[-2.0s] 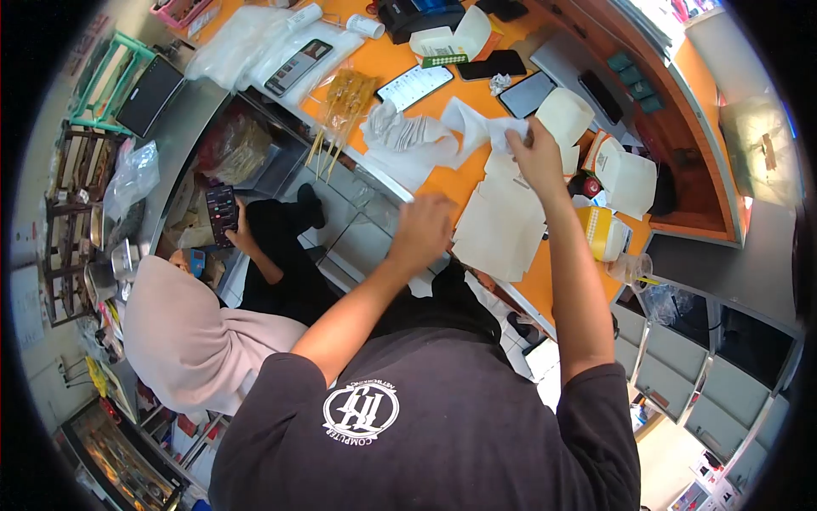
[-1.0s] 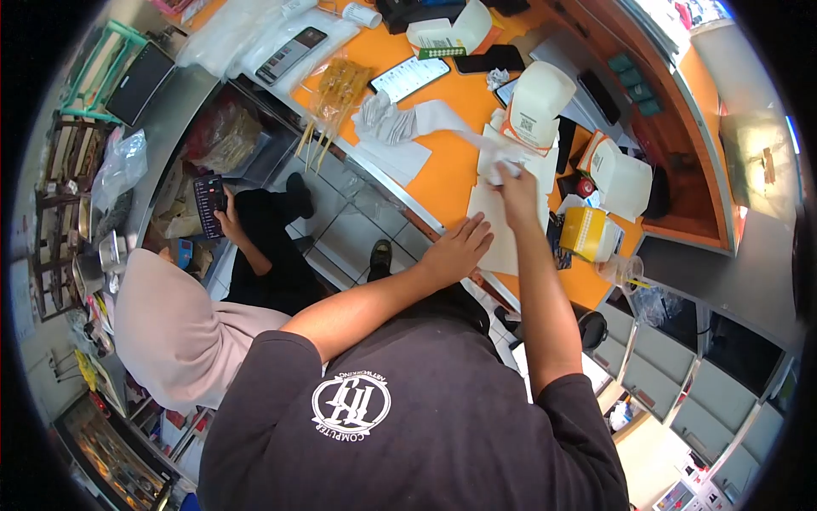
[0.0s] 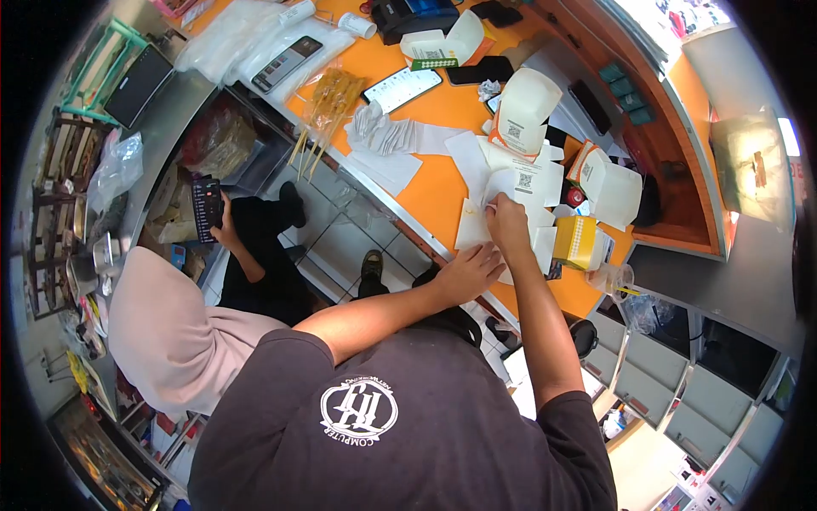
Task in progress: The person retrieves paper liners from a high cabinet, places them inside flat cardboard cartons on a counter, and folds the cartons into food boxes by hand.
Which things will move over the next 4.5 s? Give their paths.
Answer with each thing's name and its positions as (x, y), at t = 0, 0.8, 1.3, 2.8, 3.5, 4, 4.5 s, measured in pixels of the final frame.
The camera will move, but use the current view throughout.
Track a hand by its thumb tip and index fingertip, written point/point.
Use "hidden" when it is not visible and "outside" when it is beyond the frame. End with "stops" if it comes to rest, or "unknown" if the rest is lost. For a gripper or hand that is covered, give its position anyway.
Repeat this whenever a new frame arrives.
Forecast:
white paper piece: (499, 187) (610, 139) (395, 148) (407, 189) (412, 194) (485, 217) (515, 215)
printed cardboard food carton: (521, 204) (449, 122) (442, 139) (441, 151) (439, 154) (457, 59) (506, 129)
left hand: (490, 278)/(501, 262) (378, 152)/(386, 152) (387, 164)/(381, 162) (375, 167)/(381, 158) (376, 165)/(382, 160) (450, 125)/(459, 110) (485, 186)/(508, 182)
right hand: (488, 207)/(493, 205) (586, 150)/(588, 153) (432, 174)/(429, 159) (442, 202)/(431, 198) (438, 211)/(427, 204) (516, 251)/(513, 238) (506, 231)/(512, 220)

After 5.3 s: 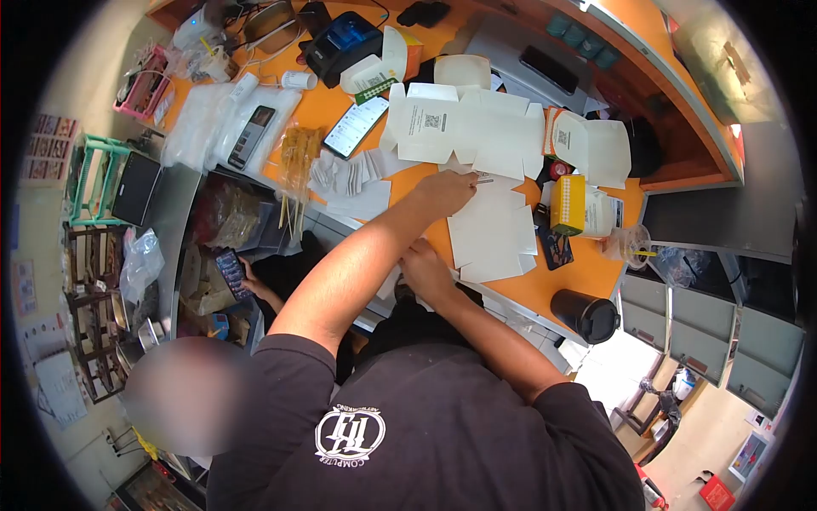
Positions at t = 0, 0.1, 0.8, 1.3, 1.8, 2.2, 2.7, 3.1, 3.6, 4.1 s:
white paper piece: hidden hidden (436, 218) (497, 203) (484, 219) (474, 196) (476, 202) (449, 231) (490, 209) (471, 236)
left hand: (463, 197)/(469, 189) (457, 196)/(468, 190) (435, 187)/(465, 191) (434, 192)/(466, 194) (434, 191)/(465, 193) (438, 190)/(461, 191) (438, 188)/(458, 189) (441, 179)/(468, 185) (437, 190)/(468, 188) (438, 192)/(467, 188)
right hand: (405, 257)/(401, 247) (410, 257)/(405, 247) (454, 225)/(453, 220) (479, 214)/(482, 206) (483, 243)/(479, 225) (469, 223)/(469, 217) (467, 224)/(474, 221) (451, 246)/(450, 240) (485, 221)/(483, 205) (490, 230)/(480, 206)

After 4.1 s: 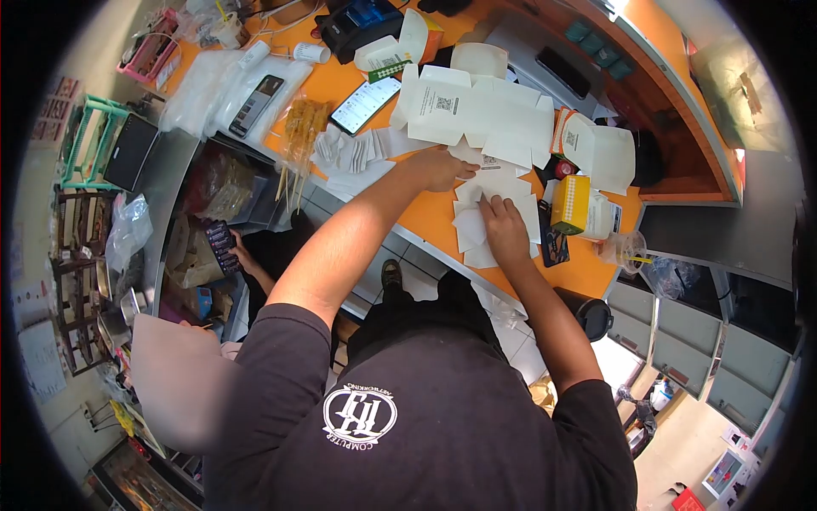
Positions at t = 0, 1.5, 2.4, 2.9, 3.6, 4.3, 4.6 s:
white paper piece: (472, 225) (446, 240) (544, 282) (558, 286) (460, 245) (453, 233) (464, 221)
printed cardboard food carton: (493, 204) (493, 204) (493, 204) (505, 213) (489, 151) (462, 110) (462, 110)
left hand: (443, 178)/(472, 178) (453, 176)/(472, 178) (479, 268)/(497, 224) (482, 228)/(482, 220) (477, 138)/(474, 137) (463, 277)/(473, 255) (465, 276)/(469, 256)
right hand: (492, 220)/(485, 196) (461, 228)/(456, 222) (544, 293)/(546, 289) (559, 293)/(561, 287) (470, 241)/(462, 232) (461, 224)/(458, 222) (462, 223)/(459, 221)

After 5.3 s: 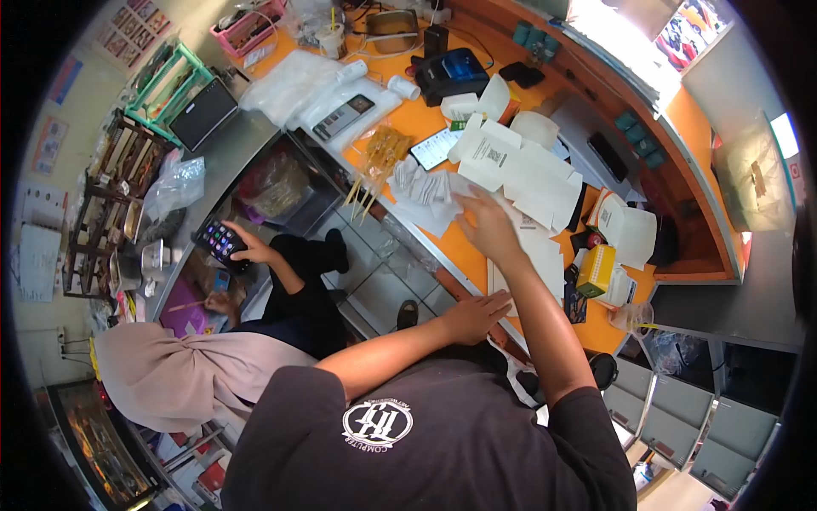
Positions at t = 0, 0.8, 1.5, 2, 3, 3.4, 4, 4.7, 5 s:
printed cardboard food carton: (517, 171) (482, 179) (483, 210) (491, 207) (507, 220) (535, 238) (346, 310) (397, 302) (421, 290)
left hand: (485, 327)/(507, 305) (455, 249)/(452, 223) (431, 212)/(434, 204) (459, 232)/(462, 226) (463, 217)/(472, 206) (482, 303)/(490, 276) (382, 322)/(382, 326) (410, 335)/(414, 333) (427, 317)/(429, 316)
right hand: (467, 215)/(464, 195) (512, 216)/(514, 214) (505, 232)/(533, 209) (511, 240)/(517, 240) (518, 254)/(524, 256) (545, 271)/(540, 265) (412, 338)/(387, 322) (422, 324)/(422, 316) (435, 318)/(436, 309)

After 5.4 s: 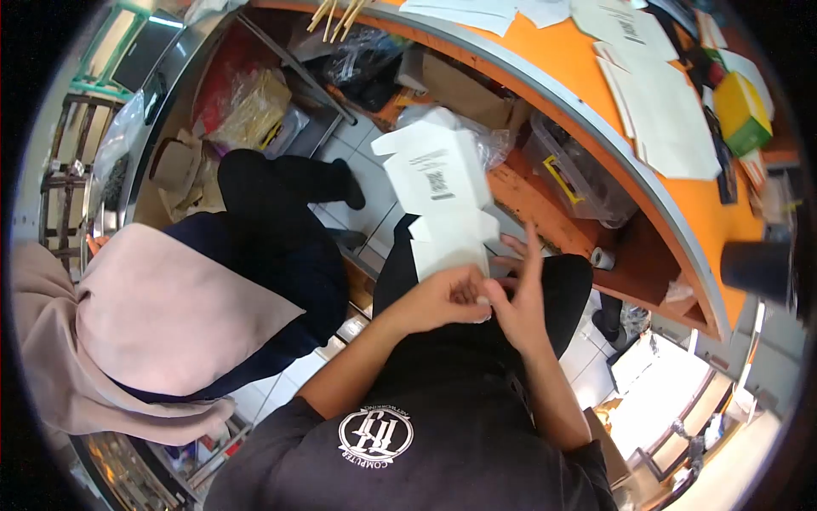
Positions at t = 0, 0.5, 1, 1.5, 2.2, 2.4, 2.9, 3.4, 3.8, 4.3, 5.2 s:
printed cardboard food carton: (442, 198) (395, 278) (422, 281) (429, 255) (469, 302) (461, 271) (410, 272) (433, 304) (442, 297) (450, 267) (413, 298)
left hand: (483, 313)/(484, 299) (413, 291)/(418, 292) (462, 284)/(468, 276) (477, 285)/(477, 280) (478, 308)/(480, 297) (445, 252)/(450, 249) (440, 275)/(436, 270) (462, 291)/(458, 275) (478, 312)/(487, 300) (457, 330)/(457, 324) (453, 329)/(453, 335)
right hand: (488, 273)/(527, 226) (445, 329)/(443, 319) (490, 291)/(490, 285) (469, 320)/(475, 286) (509, 287)/(502, 255) (493, 281)/(473, 252) (464, 277)/(469, 270) (481, 295)/(477, 283) (487, 309)/(508, 290) (512, 278)/(507, 273) (465, 329)/(470, 334)

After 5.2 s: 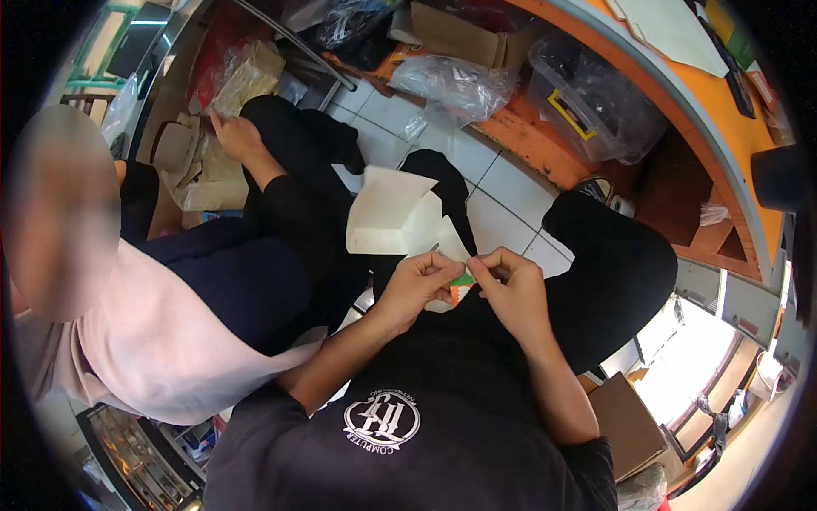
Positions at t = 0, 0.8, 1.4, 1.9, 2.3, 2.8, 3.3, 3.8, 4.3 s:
printed cardboard food carton: (408, 230) (387, 241) (421, 212) (429, 197) (470, 220) (446, 225) (432, 245) (433, 247) (448, 238)
left hand: (457, 265)/(459, 274) (453, 272)/(464, 262) (470, 265)/(473, 254) (464, 251)/(471, 247) (448, 288)/(446, 278) (467, 272)/(455, 242) (457, 250)/(455, 250) (462, 245)/(465, 236) (474, 232)/(471, 226)
right hand: (471, 262)/(478, 270) (469, 264)/(470, 269) (488, 269)/(482, 268) (472, 285)/(476, 255) (531, 218)/(542, 197) (495, 225)/(496, 224) (484, 228)/(484, 228) (481, 230)/(477, 228) (487, 224)/(487, 220)

